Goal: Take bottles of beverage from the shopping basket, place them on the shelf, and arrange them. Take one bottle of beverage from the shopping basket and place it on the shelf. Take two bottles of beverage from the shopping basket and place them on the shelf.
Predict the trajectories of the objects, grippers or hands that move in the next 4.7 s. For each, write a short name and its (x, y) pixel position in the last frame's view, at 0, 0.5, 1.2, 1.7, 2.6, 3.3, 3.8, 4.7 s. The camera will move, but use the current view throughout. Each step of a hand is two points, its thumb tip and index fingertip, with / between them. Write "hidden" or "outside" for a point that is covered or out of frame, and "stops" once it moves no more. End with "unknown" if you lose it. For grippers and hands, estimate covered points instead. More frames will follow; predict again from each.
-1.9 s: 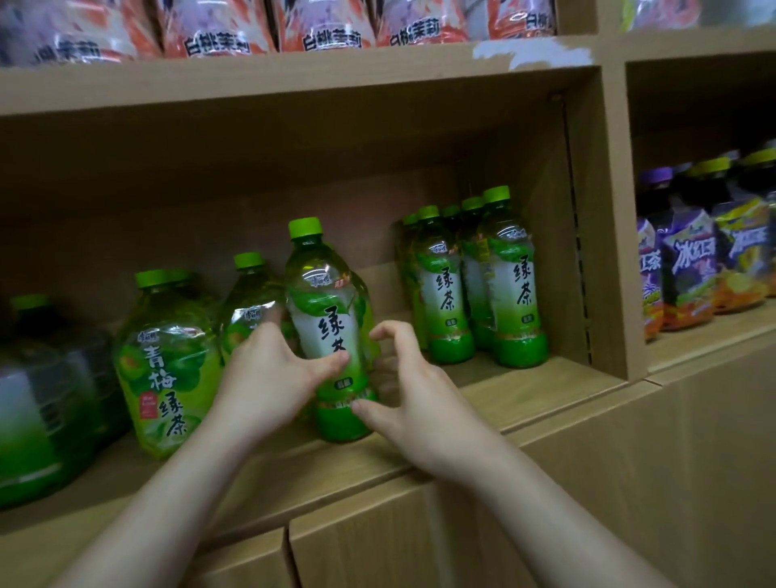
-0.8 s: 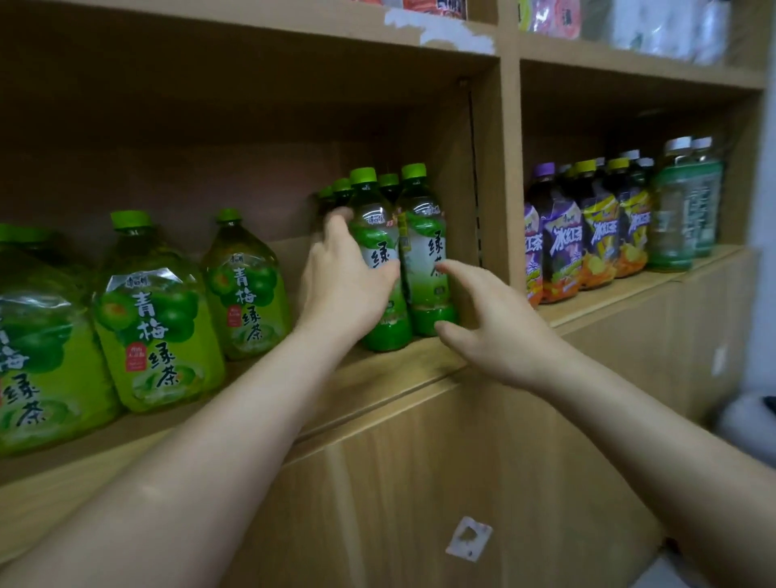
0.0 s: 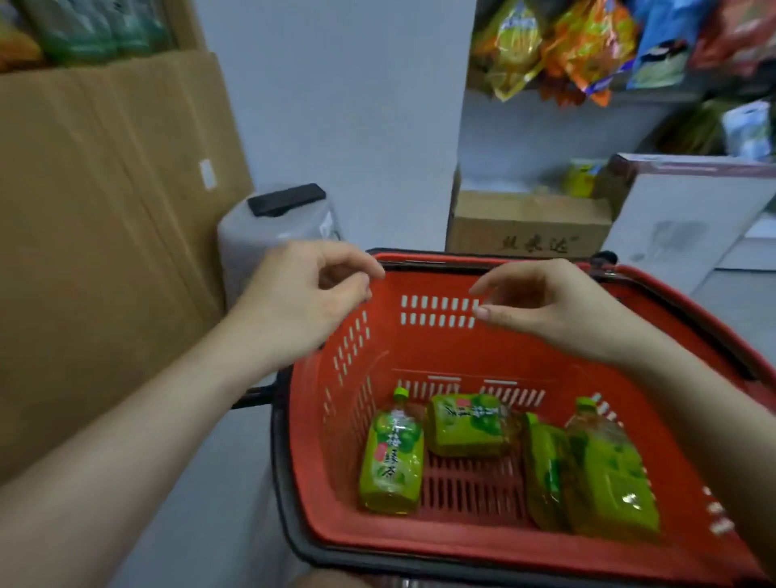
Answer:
large green plum tea bottle: (610, 475) (610, 475) (509, 371) (444, 266) hidden hidden hidden hidden
left hand: (367, 276)/(387, 282) (472, 334)/(482, 332) (536, 358)/(500, 312) (461, 254)/(428, 221) unknown
right hand: (473, 318)/(469, 303) (561, 407)/(587, 375) (514, 358)/(516, 269) (469, 251)/(468, 203) unknown

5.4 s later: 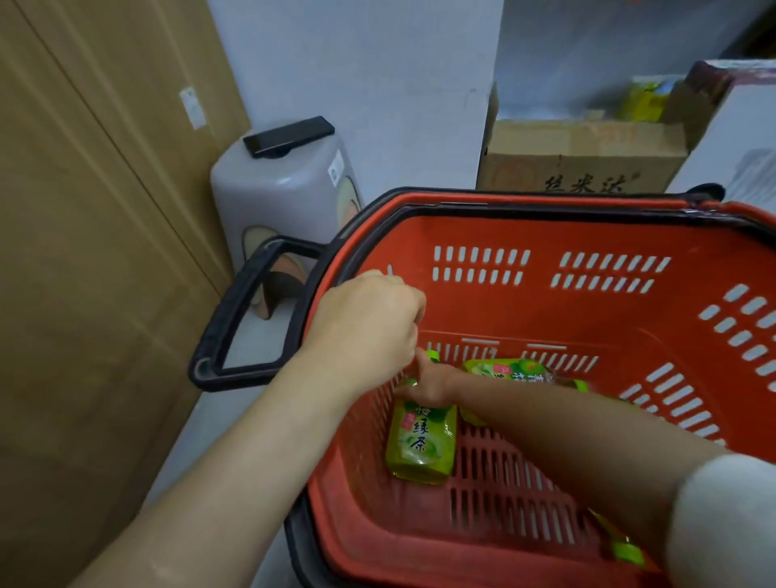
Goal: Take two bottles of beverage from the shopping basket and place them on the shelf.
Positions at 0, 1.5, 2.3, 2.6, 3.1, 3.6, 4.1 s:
large green plum tea bottle: (422, 430) (413, 293) (428, 297) (403, 278) hidden hidden hidden
large green plum tea bottle: (512, 378) (512, 378) (497, 404) (498, 358) outside hidden hidden
left hand: (409, 311)/(422, 310) (446, 291)/(396, 193) (450, 302)/(409, 201) (433, 279)/(382, 185) outside unknown
right hand: (388, 390)/(415, 347) (486, 373)/(489, 328) (532, 431)/(492, 357) (529, 373)/(473, 304) (448, 57)/outside unknown

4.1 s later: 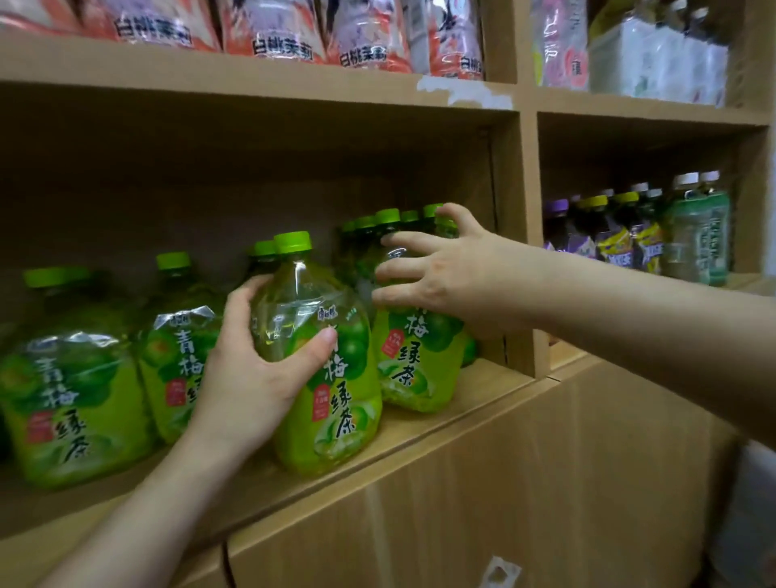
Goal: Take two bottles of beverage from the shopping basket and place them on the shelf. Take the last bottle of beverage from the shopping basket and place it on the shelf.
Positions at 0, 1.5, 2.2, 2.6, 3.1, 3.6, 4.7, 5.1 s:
large green plum tea bottle: (315, 361) (208, 398) (75, 409) (43, 421) (24, 420) (17, 424) hidden hidden
large green plum tea bottle: (422, 325) (342, 357) (220, 375) (201, 376) (185, 379) (168, 385) hidden hidden
left hand: (345, 336)/(281, 273) (242, 419)/(179, 293) (87, 419)/(26, 313) (73, 428)/outside (77, 419)/outside (122, 449)/(63, 324) outside outside
right hand: (450, 313)/(360, 291) (291, 381)/(354, 258) (194, 426)/(238, 269) (172, 426)/(232, 279) (155, 428)/(214, 282) (142, 427)/(208, 290) outside unknown

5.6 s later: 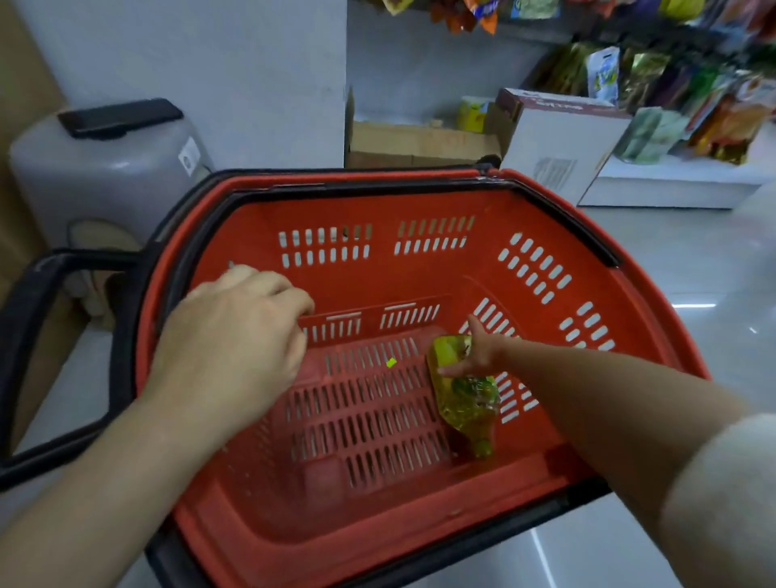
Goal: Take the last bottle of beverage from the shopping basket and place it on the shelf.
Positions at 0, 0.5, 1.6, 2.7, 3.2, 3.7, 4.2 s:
large green plum tea bottle: (464, 390) (432, 396) (118, 220) hidden hidden hidden hidden
left hand: (294, 323)/(300, 320) (208, 326)/(204, 229) (136, 188)/(144, 164) unknown
right hand: (439, 376)/(471, 316) (402, 393)/(423, 330) (233, 309)/(85, 118) unknown

